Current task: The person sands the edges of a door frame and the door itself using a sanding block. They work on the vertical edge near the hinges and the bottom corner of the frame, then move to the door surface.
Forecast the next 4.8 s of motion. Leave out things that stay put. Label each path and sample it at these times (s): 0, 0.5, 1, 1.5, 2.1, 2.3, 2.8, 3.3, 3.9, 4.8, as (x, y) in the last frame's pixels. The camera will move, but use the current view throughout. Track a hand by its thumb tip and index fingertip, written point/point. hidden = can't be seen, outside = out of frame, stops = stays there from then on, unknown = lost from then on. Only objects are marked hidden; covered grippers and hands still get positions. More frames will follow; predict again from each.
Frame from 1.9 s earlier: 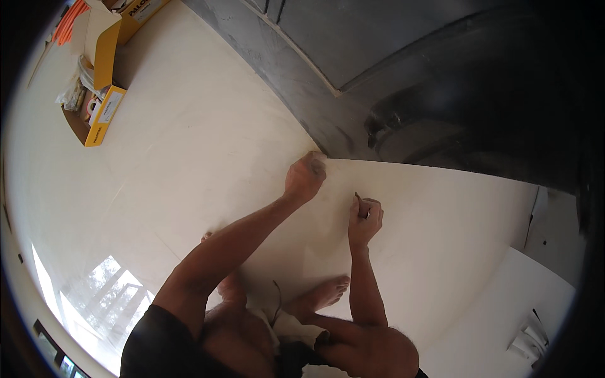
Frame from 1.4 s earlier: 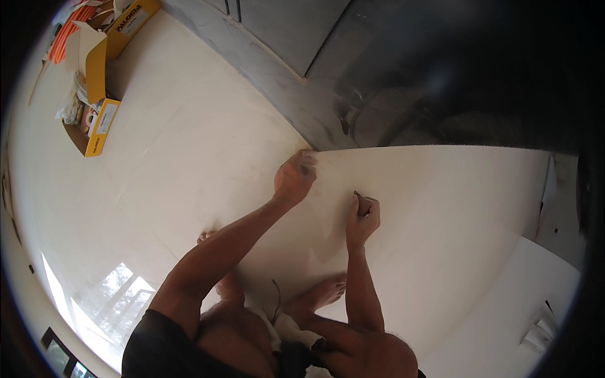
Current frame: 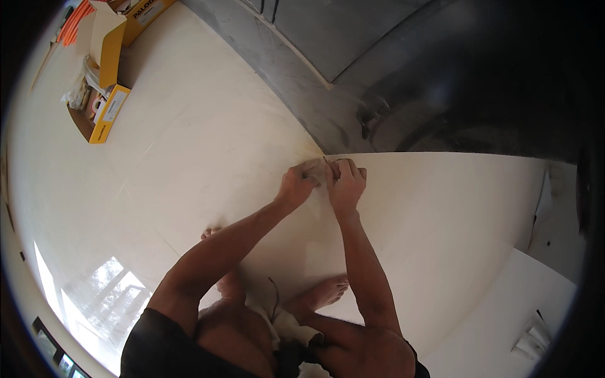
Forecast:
reddish-brown folded sandpaper: (334, 168) (331, 166) (353, 171) (362, 184) (355, 180) (342, 176) (333, 168) (333, 166) (355, 164) (339, 180)
left hand: (314, 180)/(317, 165) (328, 174)/(334, 164) (332, 185)/(331, 163) (352, 179)/(344, 160) (337, 186)/(339, 168) (320, 181)/(322, 169) (328, 175)/(329, 161) (329, 175)/(330, 163) (340, 185)/(336, 154) (323, 179)/(320, 168)
right hand: (328, 165)/(336, 169) (334, 161)/(336, 162) (346, 163)/(353, 169) (351, 180)/(359, 182) (346, 175)/(353, 180) (336, 170)/(343, 174) (332, 160)/(339, 164) (332, 158)/(337, 159) (345, 156)/(355, 163) (337, 174)/(341, 177)

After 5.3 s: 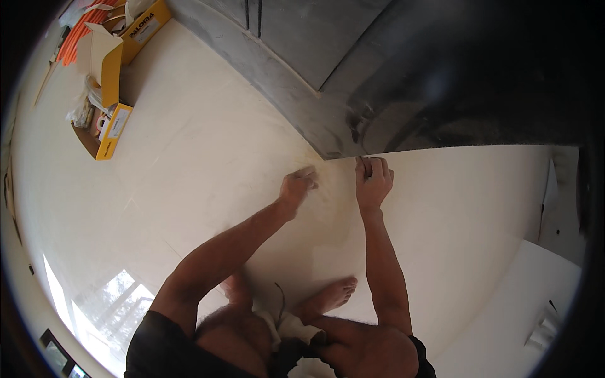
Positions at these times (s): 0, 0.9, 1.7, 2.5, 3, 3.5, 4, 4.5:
reddish-brown folded sandpaper: (365, 166) (322, 169) (322, 168) (325, 168) (322, 172) (320, 169) (323, 168) (318, 169)
left hand: (313, 181)/(314, 170) (244, 156)/(250, 143) (244, 161)/(252, 143) stops
right hand: (357, 161)/(362, 165) (329, 159)/(330, 163) (330, 156)/(329, 158) (333, 160)/(331, 160) (333, 160)/(329, 160) (329, 159)/(327, 160) (328, 161)/(327, 164) (330, 160)/(327, 157)

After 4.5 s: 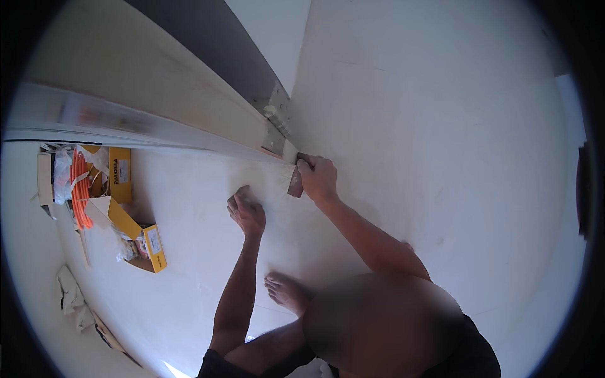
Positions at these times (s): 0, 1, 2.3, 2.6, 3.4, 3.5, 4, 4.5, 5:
reddish-brown folded sandpaper: (299, 175) (310, 173) (322, 182) (275, 196) (303, 176) (303, 175) (300, 175) (306, 172) (310, 190)
left hand: (252, 205)/(245, 188) (251, 206)/(247, 188) (274, 204)/(267, 187) (279, 200)/(267, 189) (275, 207)/(271, 188) (277, 207)/(272, 188) (276, 206)/(270, 188) (278, 207)/(269, 189) (293, 190)/(302, 183)
right hand: (301, 161)/(301, 159) (311, 160)/(309, 158) (314, 167)/(307, 163) (275, 196)/(274, 188) (304, 164)/(305, 162) (302, 164)/(302, 162) (298, 167)/(295, 163) (310, 162)/(304, 157) (312, 182)/(311, 173)

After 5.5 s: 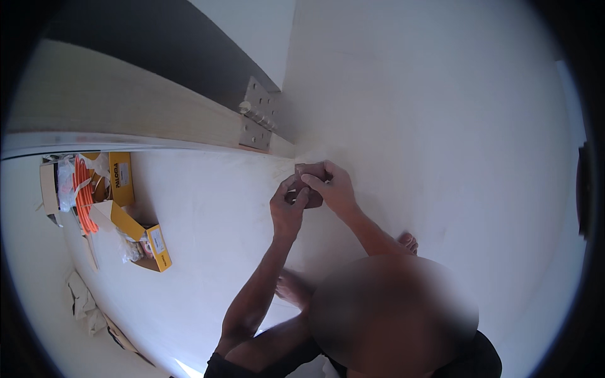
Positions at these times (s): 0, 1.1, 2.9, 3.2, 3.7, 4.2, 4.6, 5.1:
reddish-brown folded sandpaper: (310, 183) (300, 181) (301, 158) (310, 144) (294, 167) (289, 187) (298, 165) (300, 153)
left hand: (302, 188)/(298, 176) (283, 188)/(281, 179) (290, 197)/(284, 183) stops
right hand: (306, 177)/(311, 175) (301, 166)/(303, 169) (296, 148)/(299, 148) (304, 138)/(297, 140) (296, 174)/(289, 170) (292, 193)/(281, 185) (296, 154)/(298, 160) (294, 149)/(294, 160)

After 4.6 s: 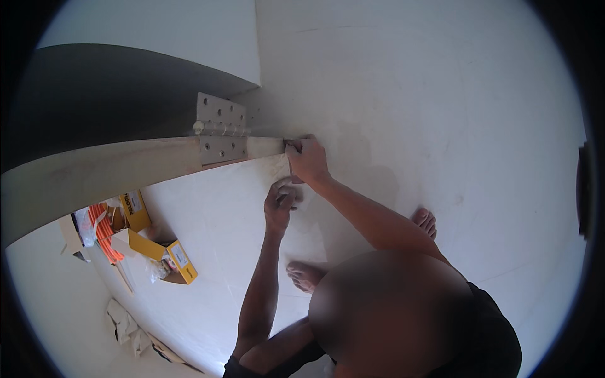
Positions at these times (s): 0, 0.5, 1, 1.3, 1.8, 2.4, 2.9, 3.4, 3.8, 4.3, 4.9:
reddish-brown folded sandpaper: (293, 158) (289, 147) (289, 150) (297, 147) (288, 149) (292, 148) (297, 139) (283, 151) (288, 149) (332, 128) (311, 133)
left hand: (292, 193)/(287, 180) (291, 194)/(287, 181) (293, 195)/(289, 182) (298, 192)/(295, 180) (295, 194)/(290, 181) (296, 192)/(292, 181) (295, 195)/(291, 182) (294, 191)/(288, 179) (295, 192)/(289, 182) (298, 175)/(275, 143) (292, 166)/(275, 141)
right hand: (288, 147)/(292, 152) (282, 144)/(285, 154) (284, 152)/(287, 156) (293, 152)/(293, 143) (283, 154)/(286, 154) (288, 151)/(291, 152) (290, 141)/(293, 141) (280, 152)/(281, 136) (283, 148)/(284, 145) (337, 115)/(331, 117) (311, 122)/(308, 123)

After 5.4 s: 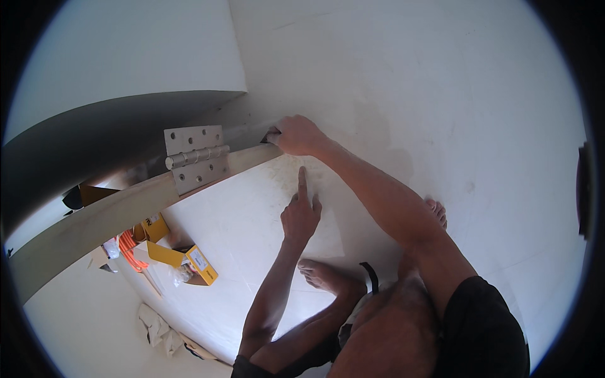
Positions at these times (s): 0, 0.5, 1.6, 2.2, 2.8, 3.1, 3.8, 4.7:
reddish-brown folded sandpaper: (271, 136) (269, 153) (272, 168) (258, 172) (215, 190) (240, 184) (87, 212) hidden
left hand: (316, 201)/(299, 171) (312, 202)/(298, 178) (319, 208)/(306, 195) (317, 203)/(310, 189) (244, 203)/(236, 190) (231, 219)/(225, 209) (166, 240)/(143, 241) (92, 287)/(73, 290)
right hand: (272, 137)/(276, 138) (265, 160)/(265, 147) (271, 169)/(270, 158) (262, 177)/(243, 152) (230, 189)/(231, 178) (261, 199)/(257, 192) (121, 242)/(80, 221) unknown

